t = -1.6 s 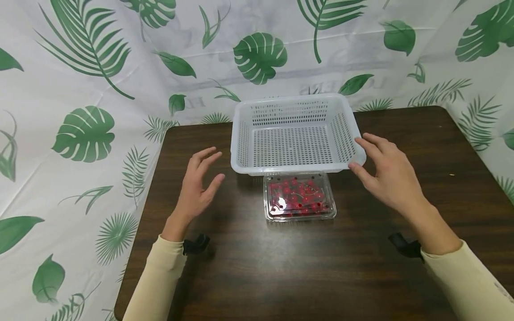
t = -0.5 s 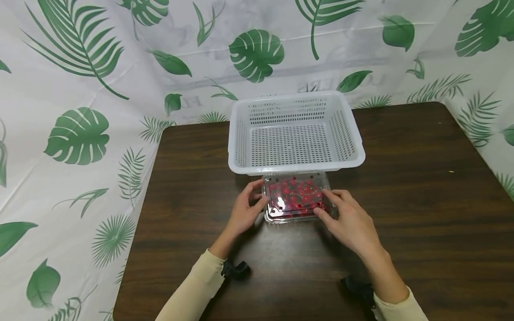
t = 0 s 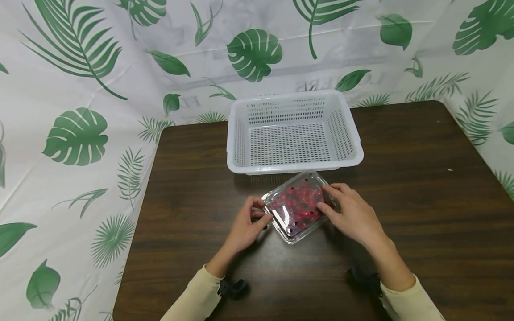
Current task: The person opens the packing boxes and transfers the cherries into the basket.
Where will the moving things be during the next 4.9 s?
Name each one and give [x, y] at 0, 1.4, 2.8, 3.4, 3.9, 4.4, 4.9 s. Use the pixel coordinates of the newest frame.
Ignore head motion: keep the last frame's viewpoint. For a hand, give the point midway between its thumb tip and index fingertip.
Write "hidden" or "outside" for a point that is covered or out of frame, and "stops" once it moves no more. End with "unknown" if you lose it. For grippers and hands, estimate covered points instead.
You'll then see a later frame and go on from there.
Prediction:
left hand: [271, 210] [285, 191] [292, 232] [291, 231] [285, 226] [288, 227] [291, 227]
right hand: [323, 195] [325, 213] [305, 198] [300, 196] [298, 222] [293, 224] [298, 221]

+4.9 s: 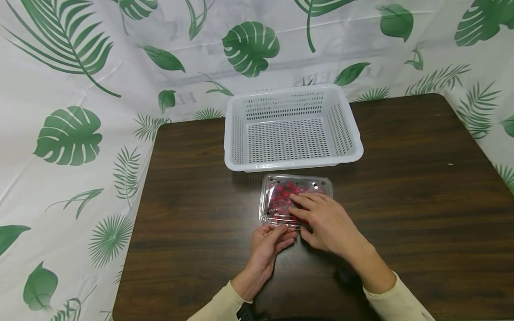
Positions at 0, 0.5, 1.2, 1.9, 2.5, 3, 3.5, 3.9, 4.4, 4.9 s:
clear plastic clamshell cherry box: [296, 201] [294, 198] [293, 197] [291, 197] [290, 197] [290, 200] [291, 207] [296, 214] [305, 211] [307, 209]
left hand: [290, 225] [289, 223] [288, 224] [286, 222] [284, 220] [281, 223] [278, 229] [268, 228] [263, 213] [262, 203]
right hand: [297, 219] [296, 213] [292, 214] [293, 211] [289, 206] [295, 192] [307, 183] [329, 186] [361, 194] [372, 204]

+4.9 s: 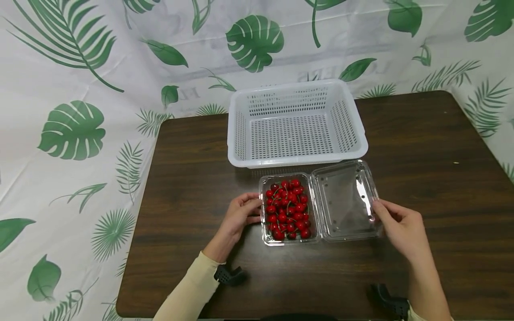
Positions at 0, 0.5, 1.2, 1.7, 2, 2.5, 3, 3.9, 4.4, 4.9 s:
left hand: [265, 199] [263, 192] [262, 189] [250, 193] [242, 189] [259, 183] [283, 197] [287, 190] stops
right hand: [376, 201] [368, 195] [368, 193] [379, 187] [387, 180] [309, 204] [292, 215] [292, 210] stops

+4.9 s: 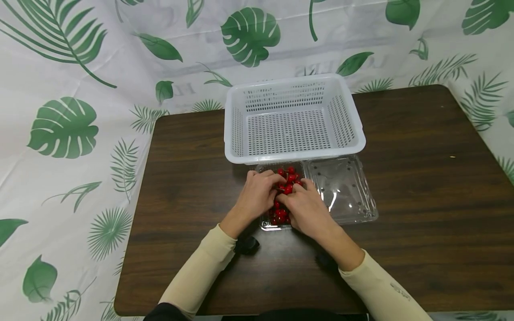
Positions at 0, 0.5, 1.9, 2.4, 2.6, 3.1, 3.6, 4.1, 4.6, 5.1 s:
pair of red cherries: hidden hidden hidden hidden hidden [299, 190] [324, 162] [323, 138] [319, 141] [309, 145]
pair of red cherries: hidden hidden hidden hidden hidden [274, 188] [270, 186] [266, 183] [264, 179] [256, 164]
left hand: [283, 186] [280, 187] [283, 191] [281, 193] [280, 192] [277, 188] [272, 184] [269, 178] [266, 173] [259, 155]
right hand: [290, 206] [287, 204] [287, 198] [290, 197] [291, 195] [304, 182] [326, 153] [325, 127] [324, 130] [325, 132]

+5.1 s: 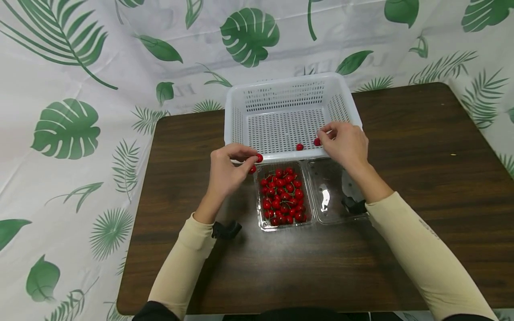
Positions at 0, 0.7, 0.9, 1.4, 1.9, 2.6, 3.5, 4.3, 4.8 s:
pair of red cherries: [256, 163] [253, 139] [253, 140] [262, 144] stops
left hand: [259, 155] [255, 130] [256, 132] [262, 145] [279, 190] [276, 189] [280, 180] [285, 178] [277, 178]
right hand: [325, 131] [305, 169] [294, 191] [285, 201] [290, 203] [292, 205] [292, 208] stops

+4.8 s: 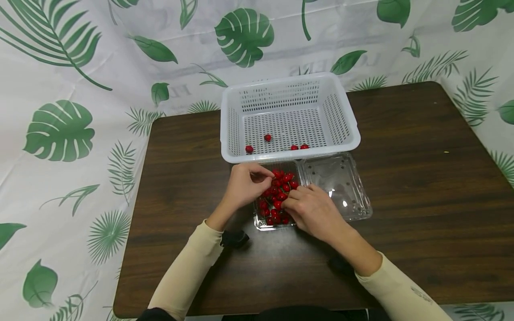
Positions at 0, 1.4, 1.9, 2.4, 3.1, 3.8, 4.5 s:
pair of red cherries: [275, 183] [267, 186] [267, 186] [269, 185] [266, 182] [253, 144] [256, 147]
left hand: [274, 178] [266, 181] [266, 183] [268, 183] [266, 177] [251, 133] [251, 142]
right hand: [286, 209] [322, 138] [318, 135] [316, 138] [311, 146] [281, 209] [281, 210]

